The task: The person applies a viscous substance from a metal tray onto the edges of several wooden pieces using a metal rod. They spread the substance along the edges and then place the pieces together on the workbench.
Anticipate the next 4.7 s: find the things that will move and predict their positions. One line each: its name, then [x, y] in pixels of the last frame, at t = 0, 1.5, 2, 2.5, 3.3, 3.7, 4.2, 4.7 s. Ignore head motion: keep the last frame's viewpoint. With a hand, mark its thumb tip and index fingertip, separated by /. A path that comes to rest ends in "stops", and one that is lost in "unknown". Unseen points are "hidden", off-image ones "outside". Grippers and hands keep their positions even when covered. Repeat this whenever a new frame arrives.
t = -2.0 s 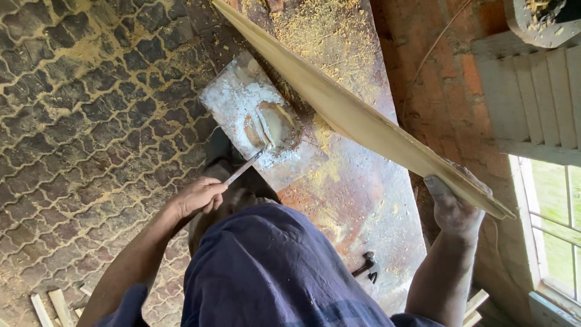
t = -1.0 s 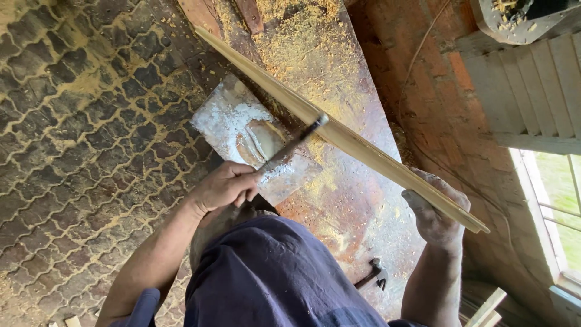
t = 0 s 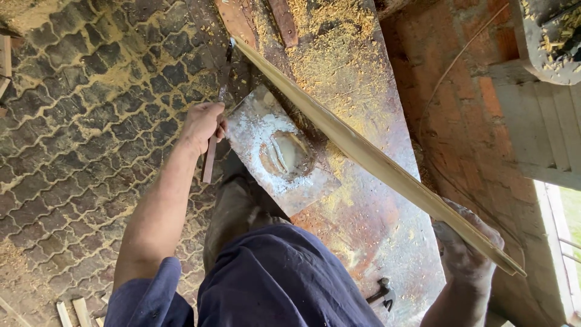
angled wooden panel: [361, 150] [366, 150] [366, 146] [358, 143] [353, 137] [359, 139] [359, 142] [366, 152]
flat metal rod: [220, 109] [242, 141] [304, 220] [256, 128] [247, 144] [227, 188] [236, 203] [263, 163]
left hand: [222, 104]/[226, 112] [256, 136]/[256, 145] [316, 224]/[300, 236] [256, 136]/[252, 141] [249, 152]/[241, 159] [227, 190]/[220, 195] [235, 207]/[231, 216] [264, 166]/[265, 179]
right hand: [437, 212]/[432, 213] [426, 211]/[427, 206] [424, 202]/[427, 202] [435, 202]/[436, 199] [433, 201]/[436, 198] [425, 187]/[425, 188] [426, 197]/[434, 190] [417, 212]/[419, 211]

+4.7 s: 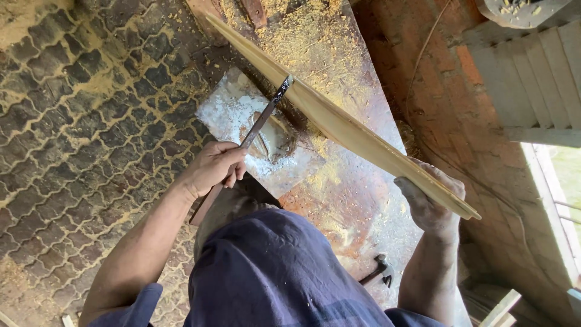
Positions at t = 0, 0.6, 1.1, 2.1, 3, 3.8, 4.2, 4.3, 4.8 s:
angled wooden panel: [338, 123] [340, 113] [331, 120] [320, 123] [320, 123] [341, 130] [352, 131] [351, 129] [347, 130]
flat metal rod: [242, 148] [271, 187] [184, 101] [198, 139] [236, 200] [287, 228] [278, 221] [263, 201] [310, 254]
left hand: [244, 151]/[247, 164] [275, 197]/[260, 209] [190, 108]/[186, 112] [206, 141]/[203, 153] [235, 202]/[233, 213] [293, 237]/[283, 254] [287, 239]/[273, 255] [274, 214]/[268, 231] [315, 273]/[297, 290]
right hand: [395, 176]/[395, 174] [382, 173]/[396, 155] [381, 180]/[391, 165] [389, 186]/[401, 178] [380, 179]/[380, 174] [378, 189]/[393, 168] [384, 183]/[397, 162] stops

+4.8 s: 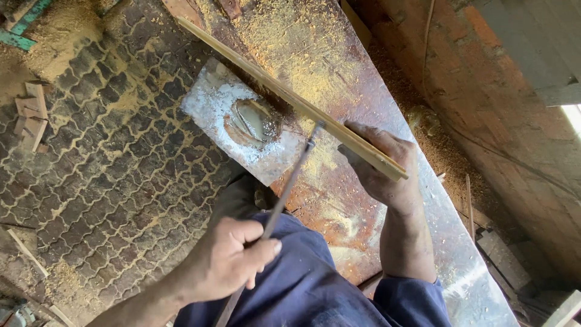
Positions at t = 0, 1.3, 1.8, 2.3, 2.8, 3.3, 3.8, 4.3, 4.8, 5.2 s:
angled wooden panel: [292, 100] [276, 100] [279, 96] [282, 95] [284, 95] [289, 96] [289, 97] [291, 97] [293, 95] [283, 92]
flat metal rod: [270, 227] [233, 200] [255, 213] [266, 236] [233, 172] [209, 167] [227, 189] [262, 204] [235, 166] [255, 166]
left hand: [273, 245]/[257, 262] [226, 210]/[228, 225] [251, 222]/[249, 243] [269, 249]/[249, 261] [231, 182]/[220, 188] [212, 170]/[205, 179] [227, 190]/[225, 201] [262, 211]/[255, 227] [238, 176]/[229, 182] [255, 176]/[236, 181]
right hand: [340, 147]/[348, 124] [319, 156]/[327, 134] [322, 158]/[329, 132] [322, 155]/[331, 133] [329, 151]/[336, 131] [329, 141]/[337, 124] [325, 140]/[333, 122] [332, 150]/[342, 129] [335, 150]/[344, 132] [332, 146]/[341, 126]

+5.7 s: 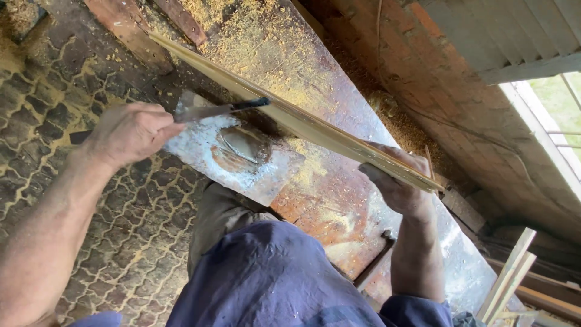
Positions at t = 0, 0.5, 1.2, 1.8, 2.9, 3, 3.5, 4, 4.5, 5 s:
angled wooden panel: [295, 120] [296, 121] [293, 125] [305, 122] [300, 137] [303, 138] [303, 141] [300, 140] [308, 143] [302, 142]
flat metal rod: [180, 117] [139, 88] [177, 173] [205, 209] [182, 135] [183, 133] [169, 148] [147, 127] [153, 152] [148, 144]
left hand: [182, 130]/[165, 137] [139, 100]/[124, 106] [176, 180]/[172, 190] [206, 213]/[199, 227] [184, 132]/[189, 139] [186, 131]/[191, 137] [179, 146]/[180, 157] [154, 117]/[159, 123] [166, 145]/[168, 152] [154, 135]/[151, 144]
right hand: [359, 168]/[361, 159] [376, 180]/[390, 157] [374, 173]/[382, 166] [367, 164]/[374, 153] [383, 182]/[388, 170] [382, 183]/[386, 172] [387, 187]/[384, 182] [382, 192]/[396, 177] [385, 188]/[387, 178] [385, 190]/[398, 170]

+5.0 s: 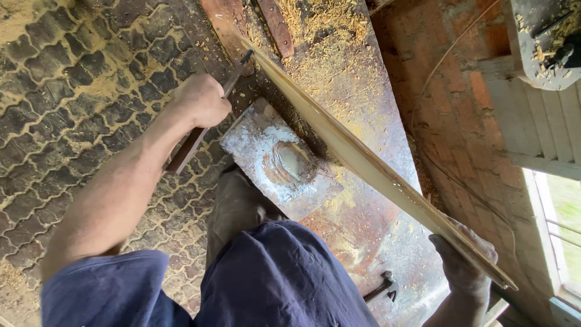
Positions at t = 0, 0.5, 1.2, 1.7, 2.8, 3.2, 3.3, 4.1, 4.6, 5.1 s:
angled wooden panel: [363, 163] [354, 168] [337, 170] [345, 174] [350, 170] [355, 171] [356, 166] [356, 166] [355, 162] [356, 167]
flat metal rod: [213, 109] [233, 193] [238, 206] [214, 167] [155, 46] [198, 84] [181, 64] [185, 41] [211, 142] [203, 165]
left hand: [222, 102]/[215, 110] [240, 194]/[231, 203] [240, 206]/[233, 216] [214, 171]/[213, 184] [164, 66]/[148, 57] [200, 92]/[186, 89] [194, 84]/[179, 81] [188, 52]/[176, 46] [211, 160]/[191, 158] [208, 168]/[196, 174]
right hand: [431, 237]/[456, 226] [420, 240]/[431, 221] [394, 255]/[398, 236] [387, 254]/[391, 234] [395, 252]/[392, 233] [388, 253]/[388, 229] [388, 254]/[388, 228] [384, 250]/[385, 224] [375, 247]/[380, 224] [385, 241]/[388, 217]

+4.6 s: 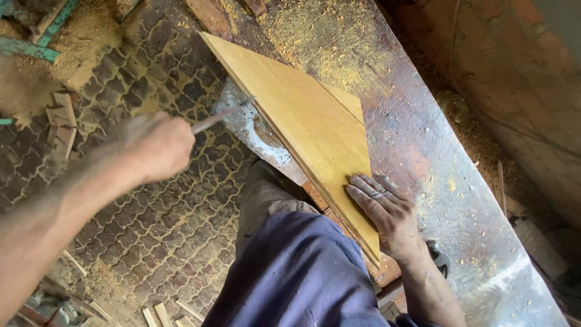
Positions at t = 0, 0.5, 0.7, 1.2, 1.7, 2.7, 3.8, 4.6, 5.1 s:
angled wooden panel: [309, 125] [300, 128] [296, 125] [296, 125] [297, 120] [307, 123] [298, 130] [298, 118] [297, 121]
flat metal rod: [177, 136] [207, 168] [233, 183] [255, 192] [229, 193] [172, 149] [245, 182] [226, 184] [172, 100]
left hand: [177, 150]/[164, 152] [210, 169]/[204, 177] [235, 184]/[230, 193] [257, 191]/[257, 200] [228, 201]/[227, 217] [179, 153]/[164, 169] [251, 177]/[250, 190] [226, 181]/[228, 195] [174, 99]/[180, 107]
right hand: [352, 211]/[350, 185] [350, 199]/[349, 173] [350, 194]/[349, 172] [349, 191]/[349, 171] [351, 195]/[348, 170] [347, 203]/[344, 175] [349, 194]/[352, 169] [358, 191]/[354, 169] [354, 195]/[350, 171]

